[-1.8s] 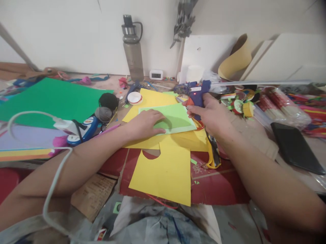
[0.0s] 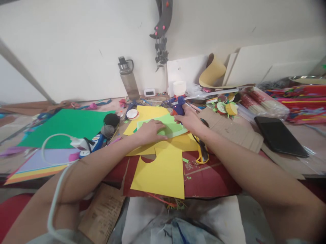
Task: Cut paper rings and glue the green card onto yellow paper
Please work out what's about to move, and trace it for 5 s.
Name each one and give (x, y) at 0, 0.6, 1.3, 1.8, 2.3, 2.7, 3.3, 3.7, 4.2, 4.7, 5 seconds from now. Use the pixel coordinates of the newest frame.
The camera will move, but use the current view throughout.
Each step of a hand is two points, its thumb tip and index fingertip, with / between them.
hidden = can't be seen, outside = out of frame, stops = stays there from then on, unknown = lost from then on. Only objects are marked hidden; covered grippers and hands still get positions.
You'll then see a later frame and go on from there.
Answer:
blue hot glue gun: (178, 104) (179, 100) (181, 102) (178, 105) (180, 103) (184, 100) (184, 98) stops
bright green paper: (168, 125) (168, 125) (170, 124) (169, 125) (167, 125) (164, 122) (161, 124) (160, 127) (151, 130) (146, 130) (151, 128)
pale mint green card: (166, 131) (164, 130) (166, 130) (166, 131) (165, 130) (162, 131) (160, 128) (157, 131) (152, 132) (150, 133) (154, 132)
left hand: (168, 138)/(166, 129) (168, 136)/(165, 126) (162, 133)/(163, 128) (170, 137)/(168, 126) (164, 135)/(165, 128) (158, 124)/(158, 124) (167, 129)/(170, 123) (157, 126)/(161, 124) (163, 129)/(168, 127) (169, 134)/(168, 131) (168, 133)/(169, 132)
right hand: (175, 117)/(174, 113) (176, 114)/(175, 109) (178, 115)/(177, 109) (175, 117)/(175, 113) (175, 115)/(175, 109) (177, 111)/(177, 107) (178, 108)/(180, 105) stops

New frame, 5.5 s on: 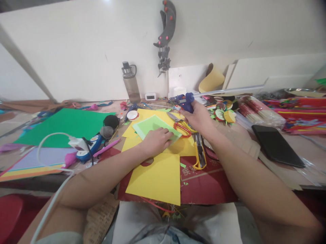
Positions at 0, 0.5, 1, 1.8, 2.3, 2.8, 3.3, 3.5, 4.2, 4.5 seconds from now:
blue hot glue gun: (185, 102) (185, 103) (179, 121) (176, 119) (178, 120) (179, 124) (181, 123) (179, 123) (186, 124) (186, 124)
left hand: (170, 140)/(170, 139) (159, 131)/(161, 132) (158, 132)/(156, 136) (158, 131)/(156, 135) (160, 131)/(159, 134) (159, 131)/(159, 135) (160, 130)/(159, 135) (162, 131)/(161, 134) (163, 132)/(163, 135) (164, 133)/(165, 135)
right hand: (180, 110)/(182, 109) (182, 114)/(183, 112) (183, 127)/(185, 127) (180, 127)/(182, 125) (180, 128)/(182, 127) (179, 132)/(182, 132) (182, 132)/(186, 132) (180, 130)/(182, 128) (185, 131)/(190, 130) (186, 132)/(191, 131)

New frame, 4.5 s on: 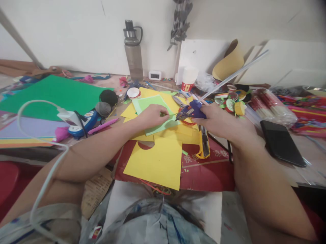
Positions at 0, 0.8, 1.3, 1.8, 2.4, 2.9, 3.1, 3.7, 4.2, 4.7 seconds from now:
blue hot glue gun: (193, 110) (181, 116) (174, 117) (191, 113) (189, 108) (189, 107) (194, 108) (186, 113) (187, 113) (194, 110)
right hand: (191, 118)/(197, 118) (181, 124)/(184, 127) (178, 125)/(179, 126) (190, 121)/(198, 124) (189, 115)/(191, 116) (190, 115)/(191, 115) (193, 118)/(198, 119) (187, 123)/(191, 124) (187, 124)/(191, 125) (193, 118)/(197, 119)

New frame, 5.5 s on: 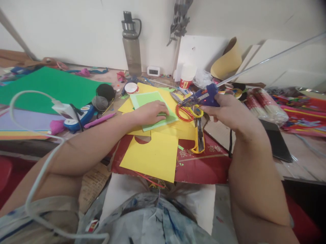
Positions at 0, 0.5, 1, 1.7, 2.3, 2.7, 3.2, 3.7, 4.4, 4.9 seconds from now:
blue hot glue gun: (205, 96) (204, 95) (205, 89) (199, 92) (198, 92) (195, 93) (195, 94) (194, 96) (195, 101) (179, 107)
bright green paper: (152, 106) (152, 106) (151, 111) (143, 109) (145, 108) (146, 107) (150, 106) stops
pale mint green card: (153, 111) (153, 111) (152, 114) (144, 111) (146, 110) (148, 109) (152, 108) stops
left hand: (166, 117)/(168, 118) (166, 119)/(173, 122) (163, 121)/(171, 115) (163, 112)/(163, 102) (166, 107)/(166, 99) (171, 110)/(167, 101) (172, 103)/(169, 96) (166, 116)/(167, 108) (165, 108)/(164, 112) (164, 108)/(165, 112)
right hand: (201, 108)/(204, 109) (198, 106)/(199, 105) (196, 101)/(199, 101) (193, 103)/(193, 103) (191, 101)/(192, 101) (188, 102)/(189, 101) (189, 101)/(190, 100) (187, 104)/(188, 102) (190, 111)/(195, 111) (177, 115)/(179, 115)

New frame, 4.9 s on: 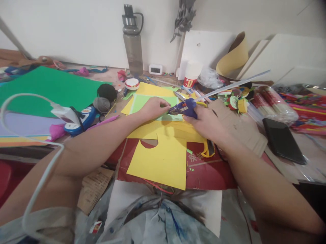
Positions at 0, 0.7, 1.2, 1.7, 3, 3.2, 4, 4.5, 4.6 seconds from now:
blue hot glue gun: (186, 108) (192, 105) (186, 107) (179, 110) (177, 110) (180, 109) (180, 105) (185, 106) (184, 107)
pale mint green card: (156, 110) (156, 110) (156, 110) (156, 112) (152, 118) (148, 119) stops
left hand: (169, 108)/(170, 112) (167, 115)/(170, 112) (166, 111)/(169, 112) (159, 112)/(163, 113) (157, 108)/(160, 108) (156, 105)/(158, 107) (153, 102)/(154, 103) stops
right hand: (184, 116)/(186, 116) (187, 114)/(193, 115) (184, 116)/(187, 115) (180, 119)/(180, 116) (178, 119)/(179, 115) (180, 117)/(182, 112) (178, 114)/(180, 109) (183, 115)/(184, 113) (184, 115)/(186, 114)

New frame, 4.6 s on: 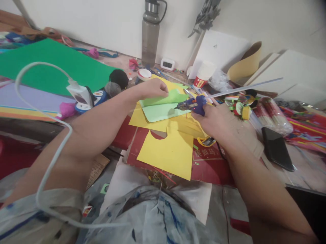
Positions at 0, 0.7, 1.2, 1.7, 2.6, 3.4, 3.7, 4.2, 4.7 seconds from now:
blue hot glue gun: (195, 104) (198, 101) (204, 101) (201, 103) (183, 105) (181, 102) (176, 103) (175, 104) (191, 109)
bright green paper: (163, 98) (164, 98) (165, 99) (166, 99) (162, 99) (156, 99) (155, 99) (154, 99) (158, 101)
left hand: (165, 97)/(166, 97) (166, 97)/(166, 98) (168, 100)/(166, 100) (167, 101)/(167, 101) (165, 99)/(164, 101) (160, 100)/(163, 100) (161, 98)/(163, 99) (160, 98)/(163, 98) (162, 103)/(163, 103)
right hand: (194, 112)/(195, 112) (196, 110)/(196, 106) (201, 110)/(204, 106) (199, 112)/(201, 112) (184, 113)/(184, 111) (181, 110)/(181, 109) (176, 110)/(177, 110) (175, 111)/(176, 111) (187, 118)/(189, 116)

